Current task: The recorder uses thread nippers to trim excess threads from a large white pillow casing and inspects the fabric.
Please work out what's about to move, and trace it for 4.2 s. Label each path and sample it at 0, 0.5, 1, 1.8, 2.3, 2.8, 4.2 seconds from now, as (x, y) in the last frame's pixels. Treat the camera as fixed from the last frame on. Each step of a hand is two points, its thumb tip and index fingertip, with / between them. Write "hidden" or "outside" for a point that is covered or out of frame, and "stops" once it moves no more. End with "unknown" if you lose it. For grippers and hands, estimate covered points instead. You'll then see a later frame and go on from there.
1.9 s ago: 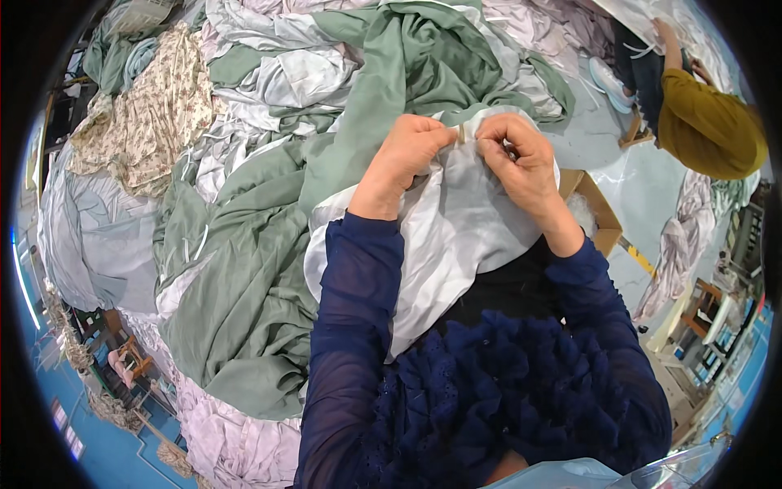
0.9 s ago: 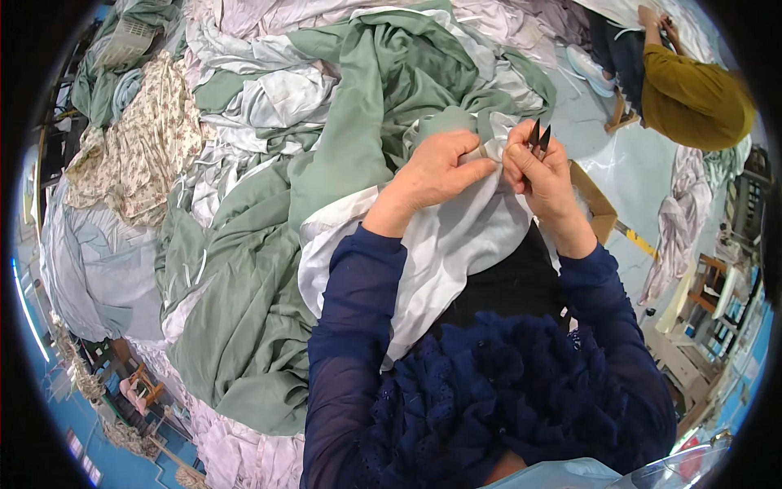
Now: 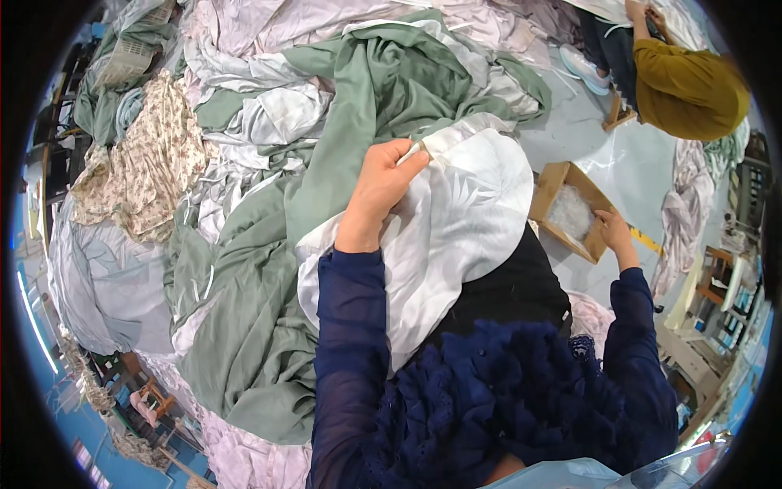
black thread nippers: hidden hidden (475, 134) (499, 137) (513, 131) (492, 133) (486, 129)
left hand: (424, 156)/(427, 166) (422, 157)/(419, 169) (422, 154)/(420, 164) (420, 156)/(410, 171) (418, 155)/(414, 168) stops
right hand: (601, 221)/(602, 212) (547, 165)/(546, 149) (471, 142)/(472, 134) (482, 136)/(488, 136) (497, 136)/(505, 140) (480, 131)/(486, 127) (469, 147)/(480, 147)

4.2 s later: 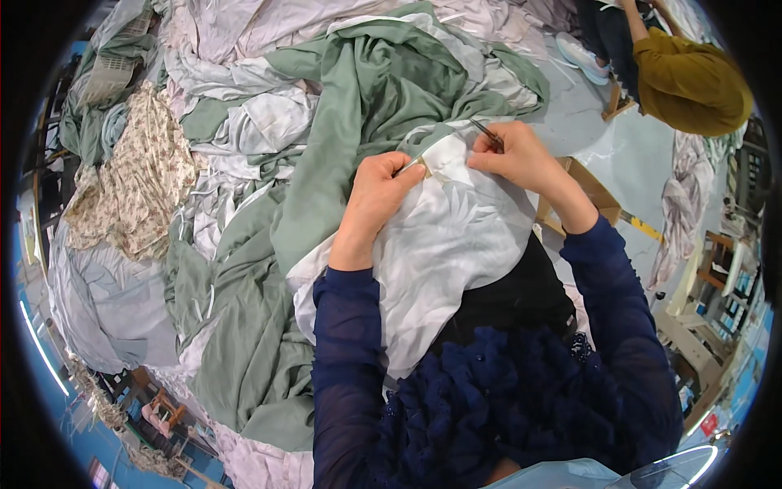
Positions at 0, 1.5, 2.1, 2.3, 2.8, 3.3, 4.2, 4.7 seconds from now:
black thread nippers: (490, 136) (487, 132) (501, 134) (500, 137) (496, 144) (493, 152) (518, 150) (501, 167)
large white and green pillow casing: (440, 232) (435, 232) (437, 230) (438, 229) (452, 219) (478, 227) (484, 234) (482, 235)
left hand: (421, 168)/(420, 180) (423, 169)/(420, 181) (422, 170)/(419, 180) (420, 172)/(416, 182) (428, 142)/(425, 143) (464, 156)/(467, 144) (477, 150)/(470, 150) (472, 146)/(467, 153)
right hand: (473, 156)/(484, 156) (474, 138)/(477, 134) (493, 131)/(491, 127) (514, 127)/(515, 124) (557, 173)/(557, 153) (470, 166)/(468, 155) (501, 152)/(493, 149) (496, 173)/(495, 150)

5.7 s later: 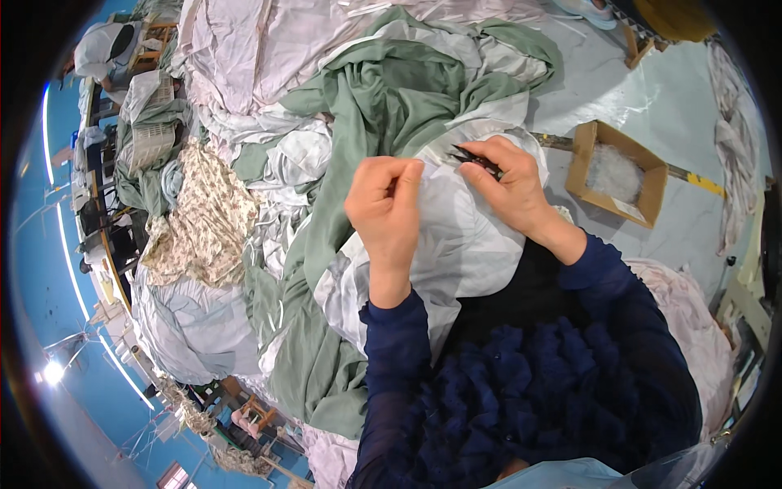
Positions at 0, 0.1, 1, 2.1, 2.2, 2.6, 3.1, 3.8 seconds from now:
black thread nippers: (478, 161) (482, 158) (469, 180) (465, 180) (467, 179) (440, 182) (428, 184) (427, 184)
large white and green pillow casing: (450, 238) (450, 240) (437, 248) (441, 250) (442, 250) (436, 258) stops
left hand: (409, 165)/(406, 169) (425, 175)/(419, 172) (400, 178)/(402, 186) (413, 184)/(412, 188) (411, 182)/(412, 184) (408, 184)/(405, 187) stops
right hand: (467, 169)/(465, 149) (469, 166)/(467, 146) (462, 188)/(455, 165) (457, 191)/(454, 167) (460, 189)/(456, 168) (445, 193)/(439, 170) (441, 193)/(433, 175) (440, 193)/(433, 176)

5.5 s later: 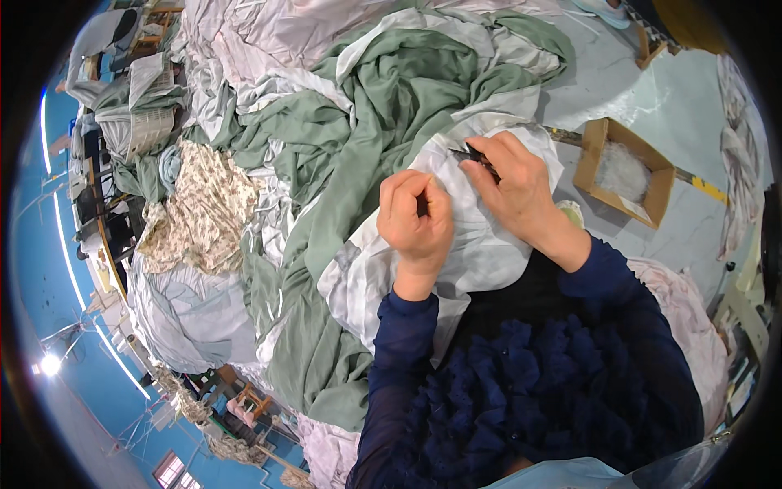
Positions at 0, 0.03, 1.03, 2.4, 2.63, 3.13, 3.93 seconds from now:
black thread nippers: (481, 159) (479, 158) (471, 177) (582, 126) (573, 134) (506, 121) (510, 110)
large white and green pillow casing: (467, 242) (467, 242) (455, 248) (438, 234) (438, 234) (478, 209) (474, 215)
left hand: (432, 181)/(427, 179) (430, 181)/(426, 180) (413, 176)/(410, 179) (564, 288)/(569, 279) (563, 289)/(571, 277) (452, 228)/(459, 205) (448, 186)/(433, 161)
right hand: (472, 167)/(474, 144) (473, 166)/(475, 143) (469, 184)/(463, 159) (561, 133)/(561, 111) (562, 141)/(564, 115) (492, 125)/(490, 116) (490, 121)/(497, 130)

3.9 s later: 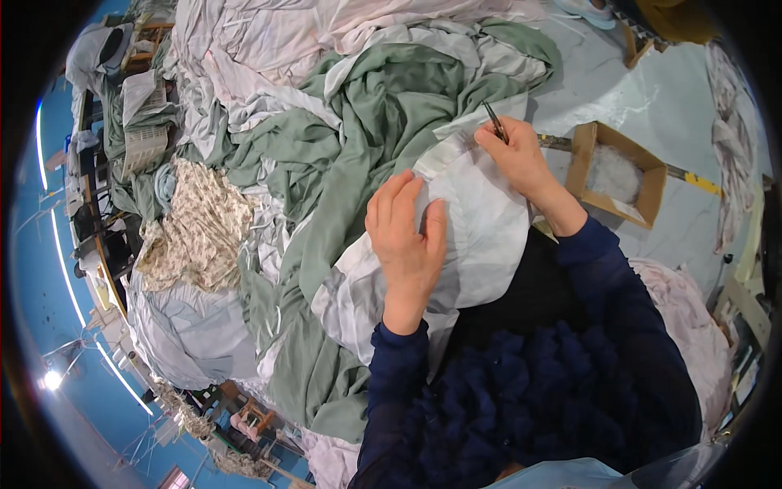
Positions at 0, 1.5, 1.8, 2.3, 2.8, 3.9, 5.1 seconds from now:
black thread nippers: (496, 123) (537, 107) (562, 77) (464, 190) (471, 181) (397, 230) (388, 234)
large white and green pillow casing: (462, 232) (438, 256) (444, 250) (412, 279) (385, 297) (372, 321) (358, 325)
left hand: (435, 204)/(419, 181) (376, 246)/(373, 247) (386, 211)/(386, 220) (382, 217)/(384, 224) (347, 271)/(348, 264) (373, 222)/(379, 231) (362, 229)/(375, 231)
right hand: (476, 135)/(484, 144) (516, 111)/(524, 118) (543, 80)/(548, 80) (449, 196)/(441, 178) (452, 183)/(447, 169) (404, 236)/(382, 218) (393, 241)/(372, 224)

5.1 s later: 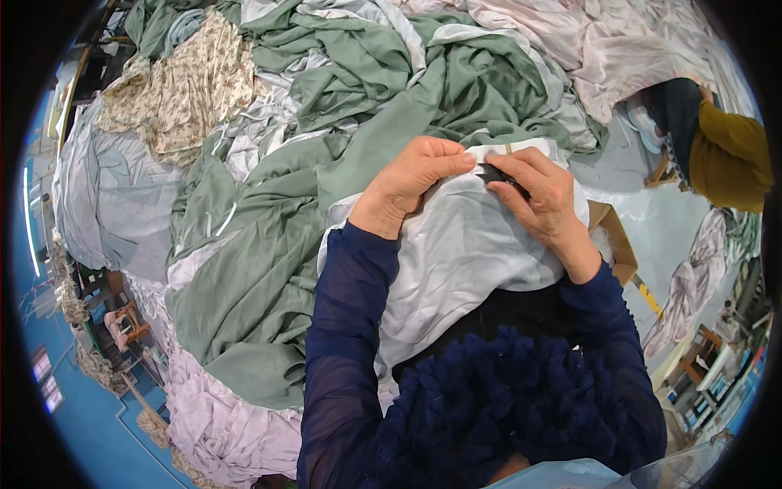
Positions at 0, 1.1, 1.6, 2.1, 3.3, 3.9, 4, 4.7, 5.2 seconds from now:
black thread nippers: (500, 176) (515, 170) (498, 176) (543, 157) (623, 184) (532, 224) (520, 227) (536, 219) (563, 220)
large white and green pillow casing: (455, 244) (455, 245) (445, 247) (442, 250) (471, 258) (471, 275) (471, 274) (469, 272) (474, 268)
left hand: (474, 157)/(476, 168) (463, 154)/(466, 167) (443, 162)/(440, 176) (405, 207)/(390, 209) (360, 257)/(351, 249) (494, 211)/(485, 220) (489, 207)/(484, 218) (485, 202)/(477, 218) (486, 211)/(484, 218)
right hand: (495, 186)/(495, 158) (504, 173)/(503, 152) (491, 185)/(490, 161) (518, 168)/(518, 151) (610, 185)/(613, 173) (513, 236)/(520, 214) (505, 236)/(512, 216) (520, 220)/(524, 222) (549, 230)/(550, 236)

